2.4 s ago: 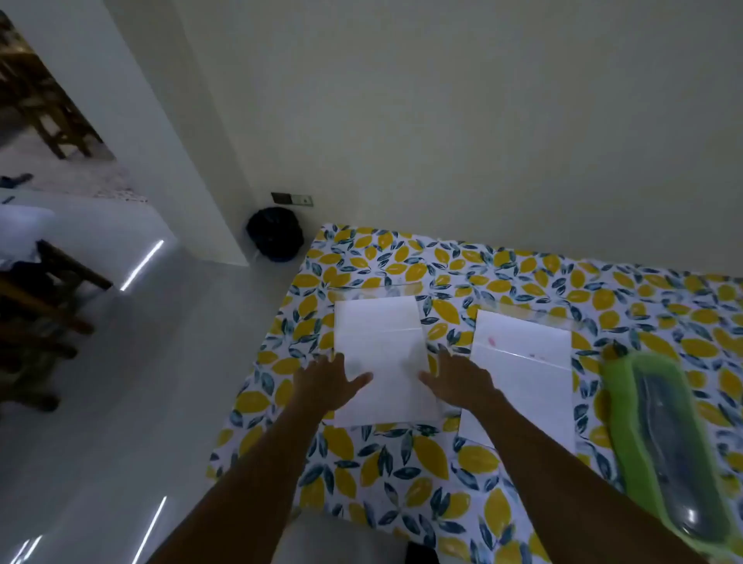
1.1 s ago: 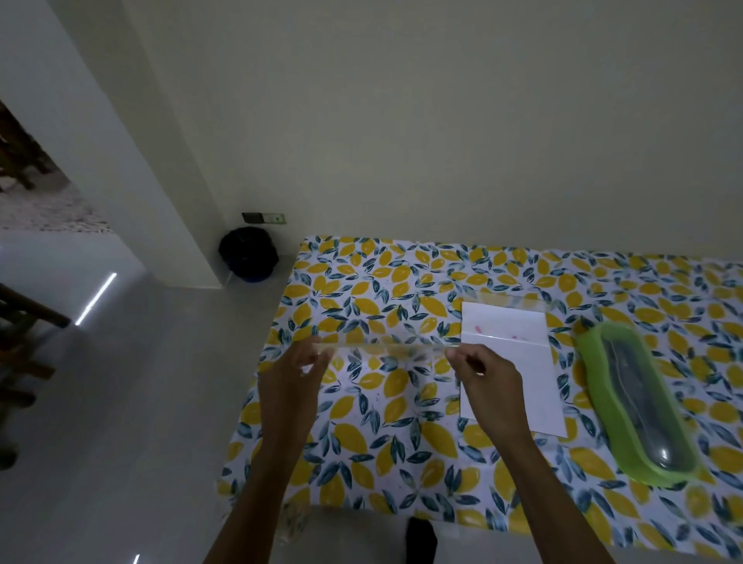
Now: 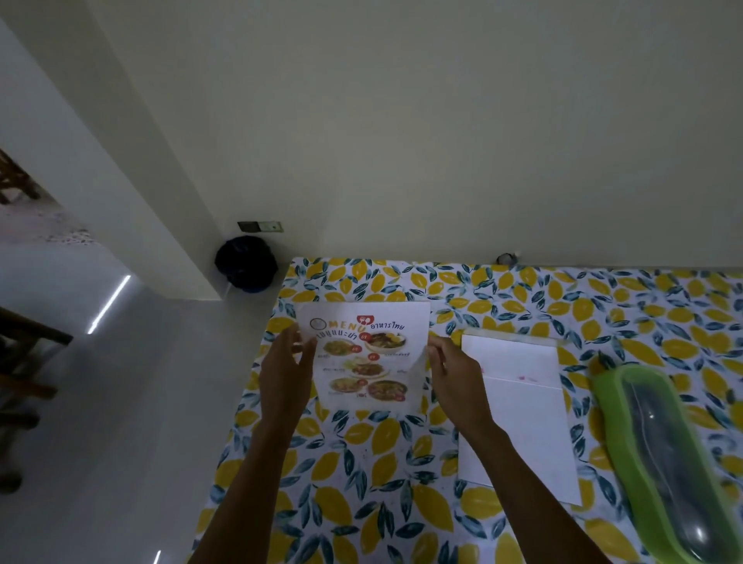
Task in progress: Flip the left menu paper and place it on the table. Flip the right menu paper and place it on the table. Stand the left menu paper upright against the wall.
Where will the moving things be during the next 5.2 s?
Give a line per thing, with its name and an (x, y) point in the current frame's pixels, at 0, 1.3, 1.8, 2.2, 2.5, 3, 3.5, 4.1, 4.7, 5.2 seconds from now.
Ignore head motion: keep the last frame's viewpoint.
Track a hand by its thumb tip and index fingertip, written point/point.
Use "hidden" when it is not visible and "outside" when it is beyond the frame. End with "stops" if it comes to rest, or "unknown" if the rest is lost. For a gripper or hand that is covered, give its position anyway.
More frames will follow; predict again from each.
Chinese food menu in clear stand: (518, 413) (517, 408) (525, 426) (546, 482) (570, 474) (552, 362) (538, 347) (534, 355) (546, 353) (546, 353)
left hand: (312, 340)/(301, 331) (485, 453)/(461, 437) (488, 463)/(462, 452) (508, 511)/(473, 488) (532, 481)/(494, 458) (527, 313)/(500, 328) (518, 285)/(502, 303) (510, 302)/(490, 306) (430, 405)/(398, 374) (327, 423)/(301, 395)
right hand: (432, 347)/(428, 341) (582, 491)/(579, 482) (608, 507)/(598, 492) outside/(653, 550) (707, 538)/(689, 511) (653, 348)/(632, 338) (609, 348)/(599, 363) (610, 356)/(600, 372) (502, 413)/(533, 381) (411, 420)/(441, 389)

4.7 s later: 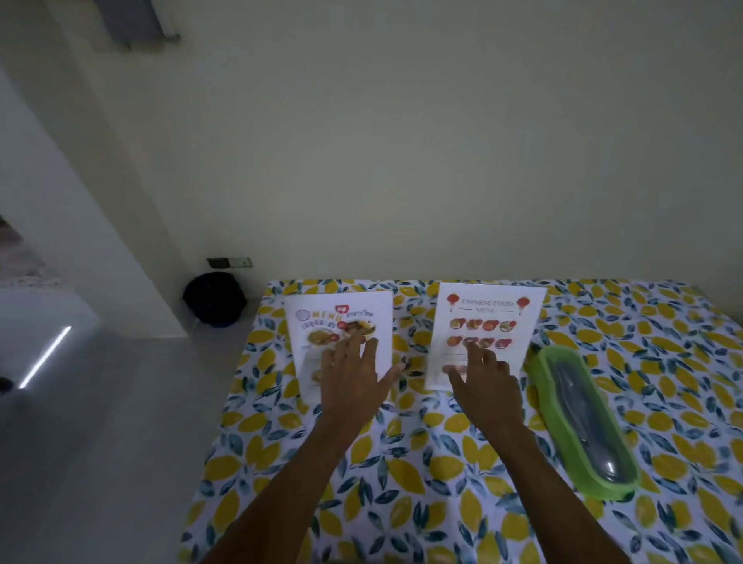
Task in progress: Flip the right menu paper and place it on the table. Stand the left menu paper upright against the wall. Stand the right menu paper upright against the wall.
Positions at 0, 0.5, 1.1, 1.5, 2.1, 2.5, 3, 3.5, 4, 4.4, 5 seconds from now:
Thai food menu in clear stand: (340, 341) (340, 341) (340, 341) (342, 342) (299, 259) (295, 250) stops
left hand: (396, 364)/(369, 348) (314, 387)/(290, 372) (306, 368)/(276, 344) (295, 355)/(285, 355) (258, 267)/(252, 268) (258, 259)/(252, 256) (260, 259)/(256, 262) (264, 264)/(243, 267) (289, 288)/(267, 276) (327, 344)/(300, 318) (449, 387)/(413, 355)
right hand: (451, 369)/(472, 345) (382, 380)/(404, 357) (377, 359)/(395, 345) (379, 358)/(386, 357) (332, 274)/(337, 272) (326, 263)/(331, 262) (324, 265)/(331, 267) (329, 265)/(341, 261) (330, 294)/(340, 274) (362, 353)/(371, 330) (522, 408)/(534, 384)

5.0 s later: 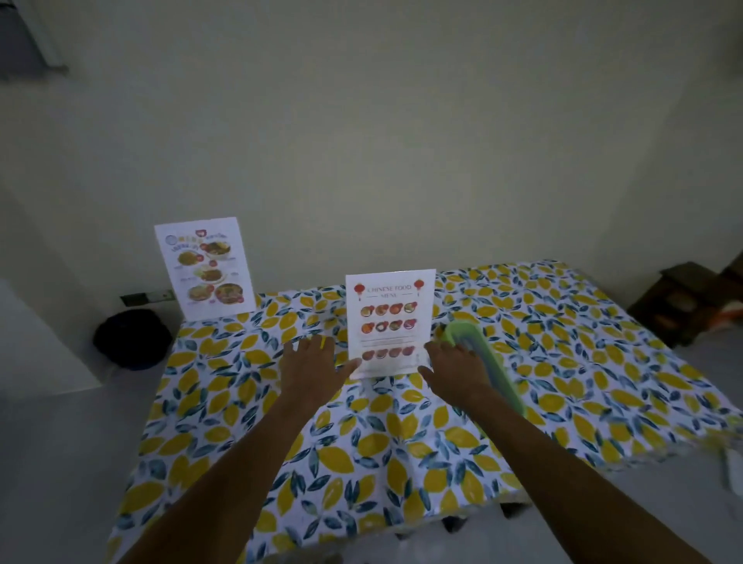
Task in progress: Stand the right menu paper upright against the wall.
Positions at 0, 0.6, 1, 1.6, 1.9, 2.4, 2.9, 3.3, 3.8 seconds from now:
Chinese food menu in clear stand: (390, 323) (389, 323) (388, 322) (471, 253) (535, 244) (553, 226) (548, 232) stops
left hand: (356, 360)/(326, 340) (359, 341)/(341, 333) (354, 338)/(355, 335) (443, 266)/(438, 266) (514, 254)/(506, 258) (539, 235)/(531, 237) (535, 240)/(529, 244) (530, 240)/(526, 243) (535, 240)/(526, 236)
right hand: (420, 367)/(430, 347) (423, 336)/(436, 326) (426, 323)/(435, 321) (513, 257)/(520, 258) (574, 245)/(578, 244) (587, 228)/(591, 230) (578, 236)/(582, 239) (574, 237)/(577, 239) (572, 234)/(574, 236)

